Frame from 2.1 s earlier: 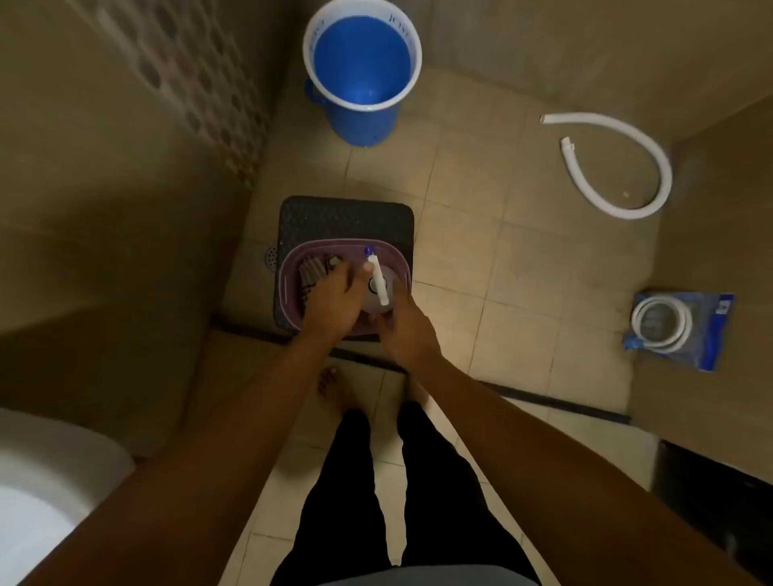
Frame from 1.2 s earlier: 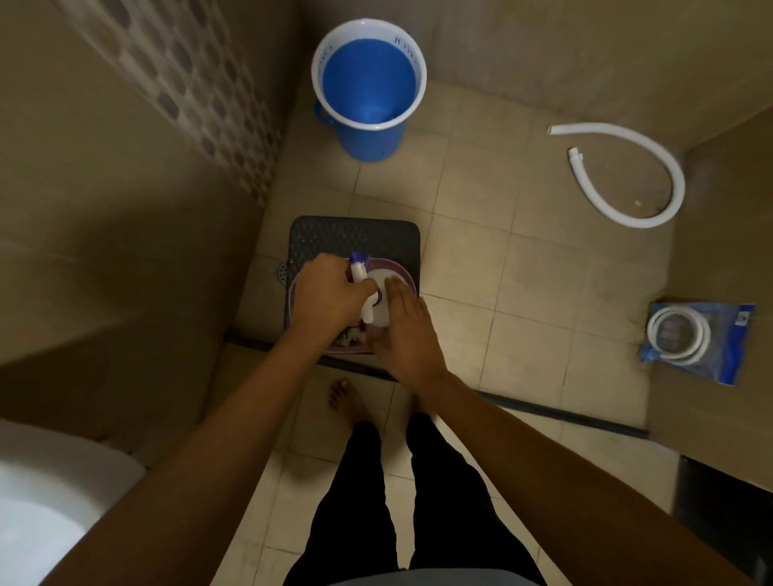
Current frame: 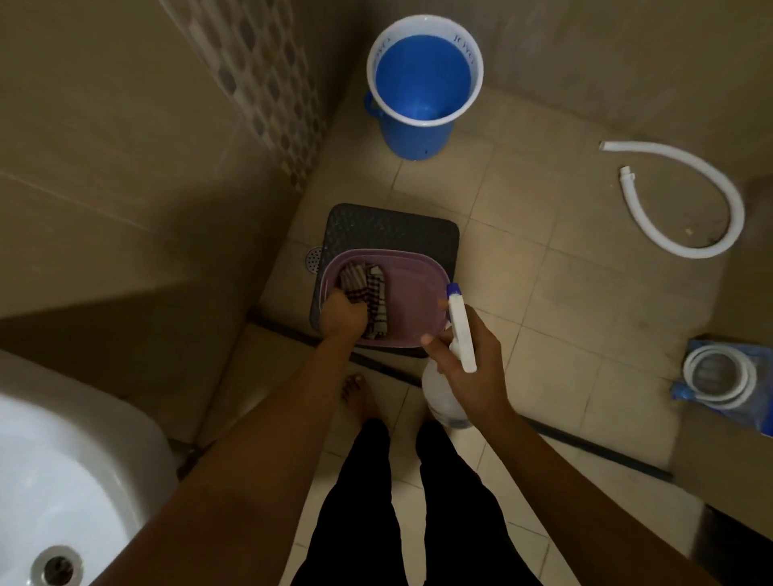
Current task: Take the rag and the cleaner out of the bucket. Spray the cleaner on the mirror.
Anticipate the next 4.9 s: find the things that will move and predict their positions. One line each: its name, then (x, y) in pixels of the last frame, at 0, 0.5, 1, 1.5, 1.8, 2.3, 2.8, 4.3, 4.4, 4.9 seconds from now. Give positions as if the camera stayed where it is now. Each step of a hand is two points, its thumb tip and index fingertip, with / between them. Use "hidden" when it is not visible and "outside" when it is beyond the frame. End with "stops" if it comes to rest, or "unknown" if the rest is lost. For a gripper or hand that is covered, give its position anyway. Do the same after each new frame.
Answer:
white spray bottle with blue nozzle: (452, 369) (456, 375) (451, 364) (425, 376) (407, 402) outside hidden hidden hidden hidden
brown and purple checkered rag: (366, 294) (369, 292) (366, 295) (367, 292) (337, 281) (51, 572) hidden hidden hidden hidden
left hand: (360, 304)/(346, 299) (365, 305)/(347, 292) (348, 273)/(371, 270) (363, 285)/(375, 270) (340, 281)/(353, 263) outside/(41, 450) unknown
right hand: (421, 336)/(435, 308) (428, 346)/(440, 322) (421, 329)/(436, 303) (391, 331)/(403, 310) (363, 339)/(368, 312) outside unknown

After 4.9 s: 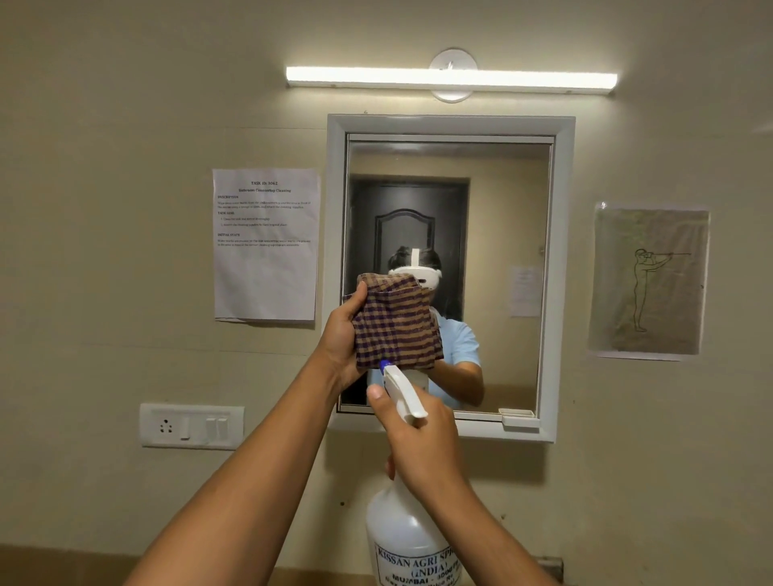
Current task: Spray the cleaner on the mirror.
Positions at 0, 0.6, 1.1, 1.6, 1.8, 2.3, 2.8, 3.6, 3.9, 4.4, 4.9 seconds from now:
white spray bottle with blue nozzle: (409, 501) (418, 491) (421, 470) (530, 299) (561, 267) (565, 255) (487, 250) (383, 287) (407, 320) (519, 349) (535, 406)
brown and purple checkered rag: (395, 321) (391, 331) (350, 357) (343, 354) (370, 338) (413, 294) (370, 310) (317, 327) (321, 350) (359, 366) (378, 383)
left hand: (363, 288)/(394, 296) (361, 299)/(393, 308) (314, 323)/(352, 329) (320, 315)/(358, 312) (335, 305)/(370, 308) (381, 258)/(419, 263) (334, 273)/(368, 281) (289, 290)/(327, 300) (287, 313)/(327, 322) (328, 331)/(365, 339) (346, 348)/(380, 354)
right hand: (373, 382)/(377, 417) (386, 365)/(391, 398) (406, 353)/(404, 365) (524, 192)/(518, 228) (553, 161)/(546, 198) (571, 158)/(560, 185) (484, 154)/(479, 181) (358, 192)/(359, 222) (386, 225)/(385, 249) (514, 248)/(514, 270) (526, 305)/(526, 327)

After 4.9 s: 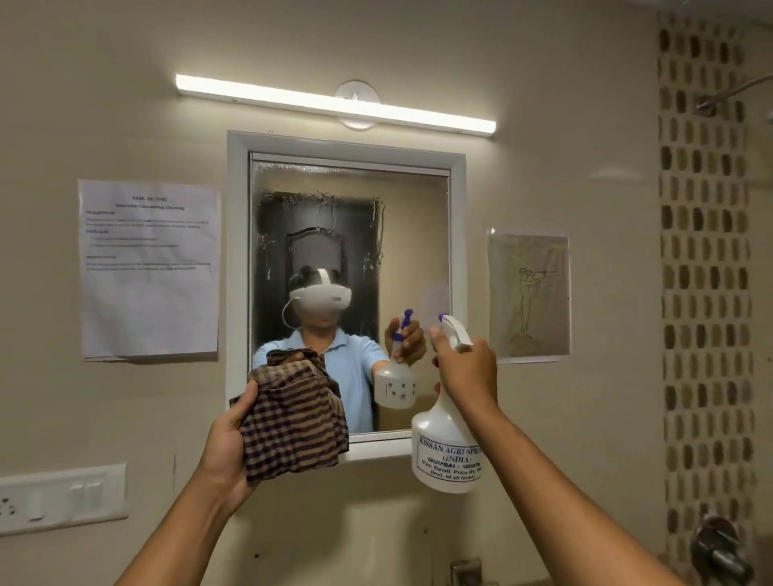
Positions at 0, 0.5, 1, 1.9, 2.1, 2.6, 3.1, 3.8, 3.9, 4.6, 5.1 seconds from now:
white spray bottle with blue nozzle: (448, 420) (313, 424) (345, 465) (349, 563) outside outside outside outside outside outside outside
brown and purple checkered rag: (294, 417) (207, 428) (194, 428) (192, 445) (127, 461) (214, 471) (313, 478) (368, 518) (398, 530) outside outside
left hand: (256, 383)/(295, 385) (164, 387)/(220, 390) (150, 388)/(205, 387) (147, 405)/(203, 400) (70, 421)/(134, 411) (170, 429)/(219, 427) (277, 435)/(321, 438) (331, 476)/(375, 479) (362, 490)/(404, 495) outside outside
right hand: (435, 325)/(437, 346) (296, 315)/(296, 346) (329, 356)/(331, 369) (331, 434)/(334, 462) (246, 469)/(255, 499) (377, 463)/(382, 499) (448, 475)/(458, 522) (446, 512)/(459, 559) (482, 520)/(503, 571) outside outside

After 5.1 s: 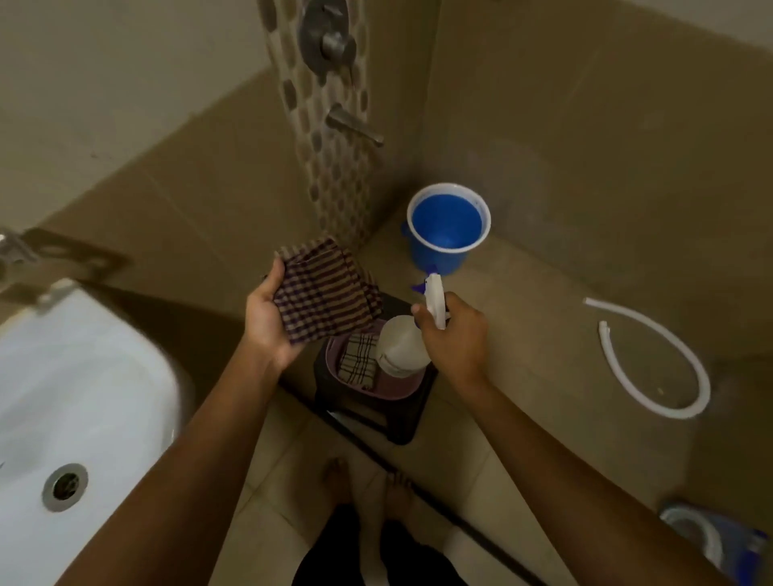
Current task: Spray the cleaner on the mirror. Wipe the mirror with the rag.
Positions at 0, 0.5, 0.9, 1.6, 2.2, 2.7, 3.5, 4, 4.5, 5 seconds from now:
white spray bottle with blue nozzle: (411, 332) (405, 353) (396, 355) (382, 351) hidden hidden hidden hidden hidden hidden
brown and purple checkered rag: (326, 291) (349, 337) (351, 349) (342, 298) outside hidden hidden hidden hidden hidden
left hand: (281, 264)/(322, 262) (328, 311)/(358, 315) (337, 323)/(358, 334) (308, 268)/(345, 271) outside unknown
right hand: (415, 306)/(428, 315) (401, 351)/(414, 347) (394, 346)/(410, 345) (380, 269)/(377, 285) outside unknown

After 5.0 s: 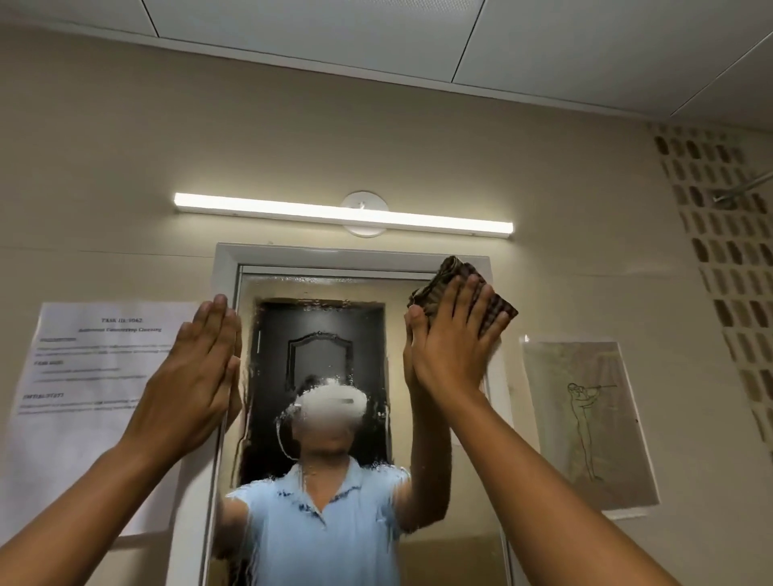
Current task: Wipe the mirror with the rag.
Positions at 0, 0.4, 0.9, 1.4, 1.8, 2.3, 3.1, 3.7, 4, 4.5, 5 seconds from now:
brown and purple checkered rag: (463, 304) (306, 268) (361, 276) (281, 277) (267, 355) (303, 317) (462, 432) (269, 387) (459, 386) (246, 460) (466, 467)
left hand: (233, 359)/(233, 308) (227, 361)/(223, 307) (226, 360)/(215, 309) (220, 359)/(214, 307) (205, 363)/(212, 307) (209, 364)/(216, 308) (206, 373)/(212, 314) (211, 367)/(215, 312) (204, 377)/(212, 317) (209, 403)/(209, 338) (201, 415)/(203, 353)
right hand: (419, 308)/(461, 278) (262, 293)/(288, 241) (327, 299)/(350, 251) (244, 302)/(262, 252) (226, 396)/(242, 338) (275, 349)/(283, 296) (428, 457)/(455, 408) (244, 431)/(253, 371) (427, 413)/(453, 365) (208, 517)/(218, 446) (435, 498)/(462, 445)

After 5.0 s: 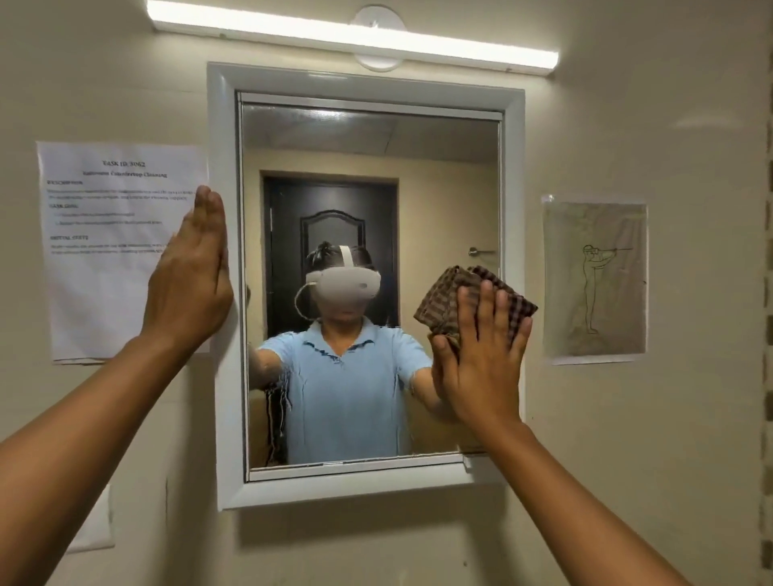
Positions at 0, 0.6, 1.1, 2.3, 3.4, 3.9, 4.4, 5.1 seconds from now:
brown and purple checkered rag: (475, 308) (280, 361) (474, 373) (297, 381) (357, 410) (470, 397) (327, 437) (347, 482)
left hand: (221, 253)/(213, 188) (218, 260)/(207, 202) (226, 289)/(205, 238) (245, 389)/(213, 334) (240, 401)/(214, 342) (268, 394)/(222, 345) (240, 402)/(213, 342) (233, 406)/(209, 351)
right hand: (444, 333)/(472, 290) (269, 400)/(266, 346) (445, 402)/(471, 354) (282, 422)/(271, 368) (364, 448)/(337, 407) (457, 432)/(452, 383) (326, 480)/(302, 432) (375, 504)/(328, 482)

